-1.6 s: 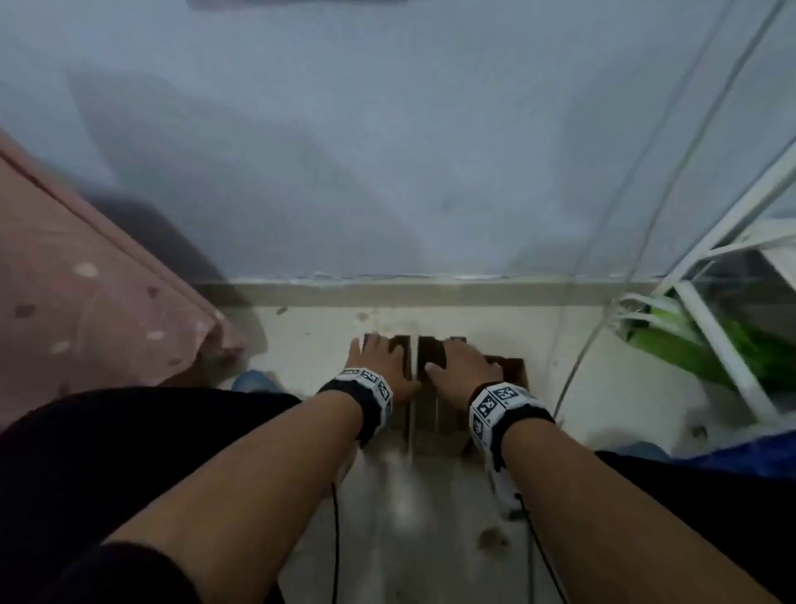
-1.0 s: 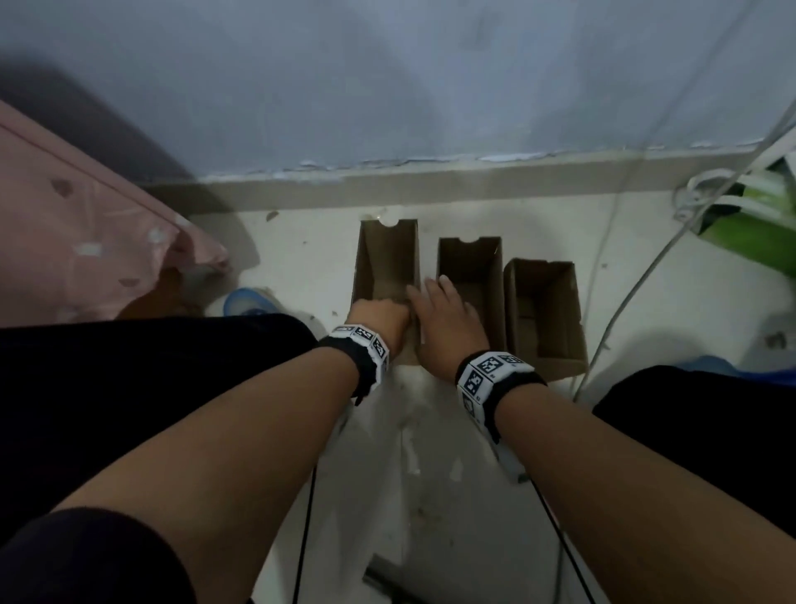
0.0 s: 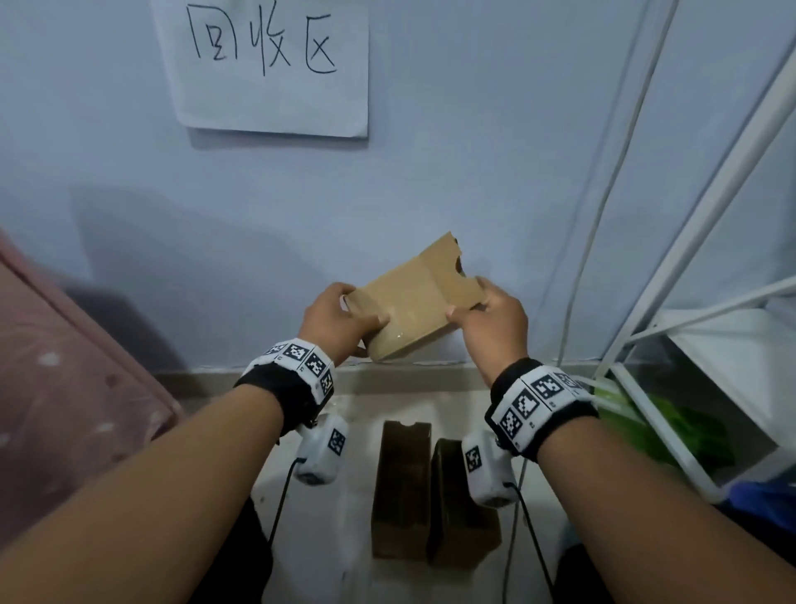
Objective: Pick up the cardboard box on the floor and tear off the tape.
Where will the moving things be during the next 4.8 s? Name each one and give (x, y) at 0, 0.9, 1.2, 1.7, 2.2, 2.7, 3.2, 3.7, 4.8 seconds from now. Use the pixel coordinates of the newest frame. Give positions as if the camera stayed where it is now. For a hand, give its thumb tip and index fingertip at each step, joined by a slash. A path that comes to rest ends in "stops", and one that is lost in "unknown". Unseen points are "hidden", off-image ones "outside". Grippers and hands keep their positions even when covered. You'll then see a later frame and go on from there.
left hand: (387, 319)/(359, 296) (383, 288)/(351, 253) (377, 288)/(344, 247) (365, 287)/(334, 249) (371, 291)/(346, 250) (390, 308)/(374, 279) (388, 315)/(375, 299) (384, 304)/(362, 279) (382, 305)/(363, 275)
right hand: (445, 309)/(452, 287) (421, 324)/(428, 315) (414, 320)/(423, 311) (408, 317)/(419, 312) (420, 318)/(433, 315) (432, 316)/(444, 305) (432, 320)/(445, 314) (427, 323)/(444, 320) (429, 317)/(444, 319)

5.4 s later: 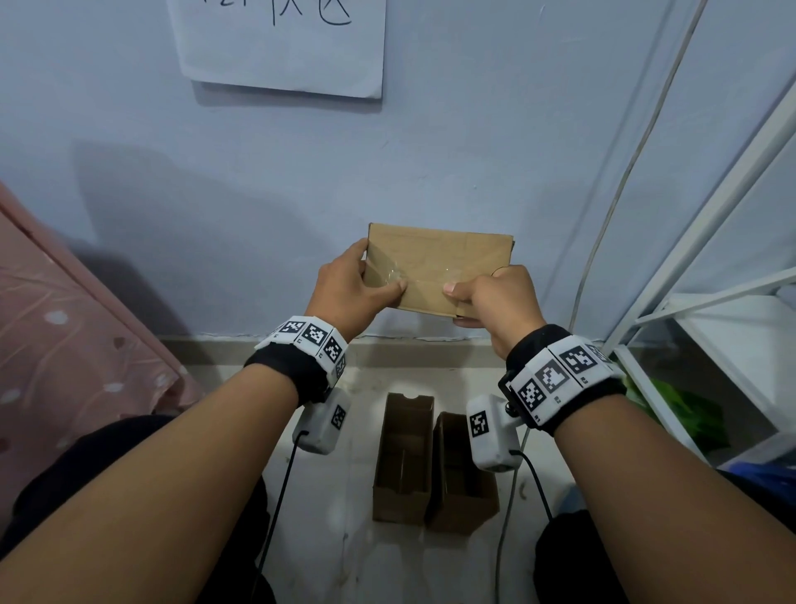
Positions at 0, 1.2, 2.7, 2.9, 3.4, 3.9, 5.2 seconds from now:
left hand: (402, 281)/(386, 249) (414, 273)/(386, 239) (357, 248)/(369, 250) (336, 226)/(342, 259) (339, 248)/(345, 262) (357, 245)/(347, 294) (403, 288)/(390, 279)

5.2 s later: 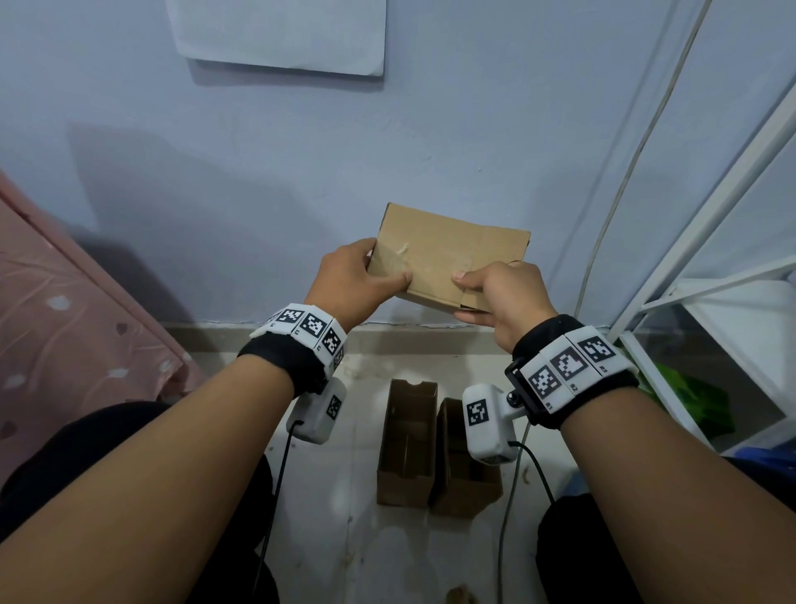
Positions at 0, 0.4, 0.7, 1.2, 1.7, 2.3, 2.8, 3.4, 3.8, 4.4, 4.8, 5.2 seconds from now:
brown cardboard box: (448, 258) (446, 261) (446, 267) (449, 267) (450, 268) (450, 271) (446, 270) (454, 274) (449, 276) (461, 271) (460, 285) (458, 287)
left hand: (406, 272)/(393, 262) (402, 280)/(385, 262) (379, 267)/(367, 275) (396, 262)/(388, 265) (400, 255)/(386, 264) (406, 281)/(390, 271) (377, 275)/(370, 275) (384, 249)/(388, 281) (382, 245)/(366, 280) (400, 250)/(390, 279) (384, 266)/(397, 261) (393, 272)/(391, 266)
right hand: (456, 281)/(469, 275) (453, 284)/(462, 280) (455, 286)/(468, 283) (456, 287)/(470, 283) (456, 289)/(467, 284) (457, 292)/(472, 281) (453, 293)/(464, 288) (462, 294)/(475, 291) (457, 296)/(467, 293) (469, 291)/(484, 287) (471, 300)/(486, 293) (469, 303)/(480, 296)

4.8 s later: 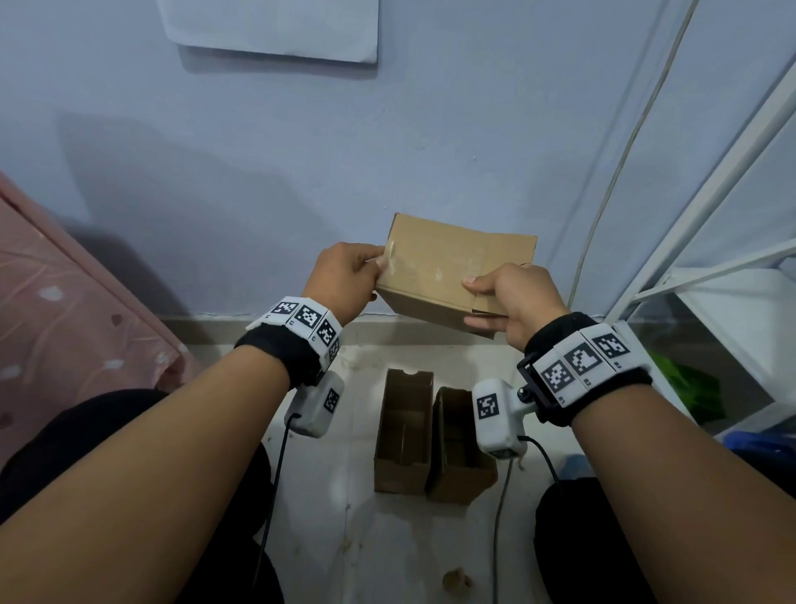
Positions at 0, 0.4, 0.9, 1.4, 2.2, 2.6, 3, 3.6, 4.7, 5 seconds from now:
brown cardboard box: (454, 273) (452, 275) (449, 276) (444, 266) (431, 326) (425, 311) (422, 306) (426, 308) (443, 305) (450, 310)
left hand: (378, 255)/(391, 250) (388, 261)/(386, 255) (382, 246)/(381, 264) (384, 218)/(377, 231) (438, 278)/(440, 287) (417, 262)/(375, 241) (398, 253)/(376, 249) (422, 279)/(382, 265) (414, 306)/(408, 302) (413, 309)/(412, 304)
right hand: (465, 288)/(480, 280) (463, 290)/(474, 283) (458, 290)/(470, 282) (452, 285)/(457, 276) (398, 344)/(444, 244) (404, 338)/(434, 238) (397, 341)/(431, 235) (418, 340)/(448, 236) (433, 353)/(442, 258) (438, 355)/(439, 263)

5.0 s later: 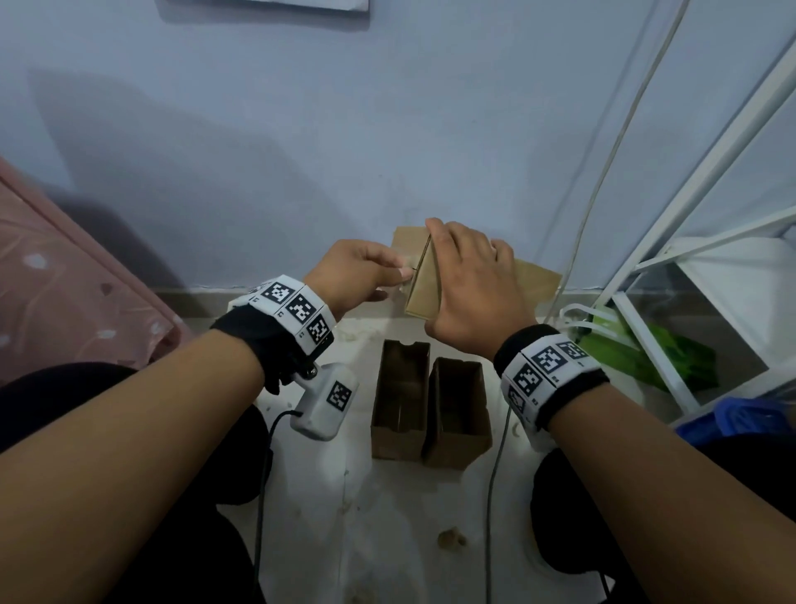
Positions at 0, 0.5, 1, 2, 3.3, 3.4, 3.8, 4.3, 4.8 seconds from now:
brown cardboard box: (445, 275) (444, 276) (420, 259) (415, 284) (410, 283) (410, 281) (412, 285) (424, 290) (428, 294)
left hand: (406, 275)/(406, 269) (381, 265)/(400, 259) (409, 222)/(380, 222) (406, 270)/(355, 219) (390, 247)/(359, 244) (383, 238)/(359, 243) (391, 255)/(377, 271) (401, 278)/(387, 283) (386, 290)/(384, 290)
right hand: (432, 321)/(433, 226) (423, 322)/(432, 223) (399, 310)/(437, 204) (412, 326)/(448, 219) (413, 330)/(449, 225) (415, 329)/(451, 223) (415, 336)/(447, 234) (427, 339)/(436, 246) (427, 344)/(440, 251)

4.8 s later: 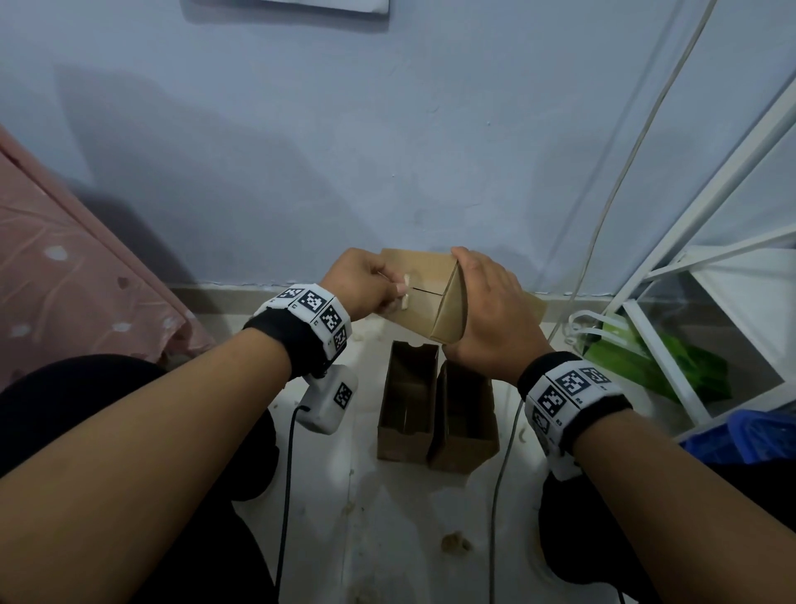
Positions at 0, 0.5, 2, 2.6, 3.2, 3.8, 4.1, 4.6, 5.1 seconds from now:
brown cardboard box: (442, 296) (439, 300) (404, 320) (380, 323) (385, 315) (433, 296) (431, 301) (417, 304) (422, 314)
left hand: (399, 292)/(398, 291) (414, 272)/(428, 292) (347, 255)/(356, 288) (301, 255)/(308, 283) (293, 251)/(304, 286) (360, 263)/(363, 289) (385, 287)/(391, 296) (380, 290)/(370, 301) (384, 306)/(374, 301)
right hand: (439, 346)/(454, 254) (434, 347)/(445, 259) (402, 371)/(395, 280) (381, 373)/(375, 276) (404, 362)/(405, 258) (443, 340)/(484, 246) (437, 343)/(473, 255) (450, 347)/(464, 260) (456, 358)/(467, 268)

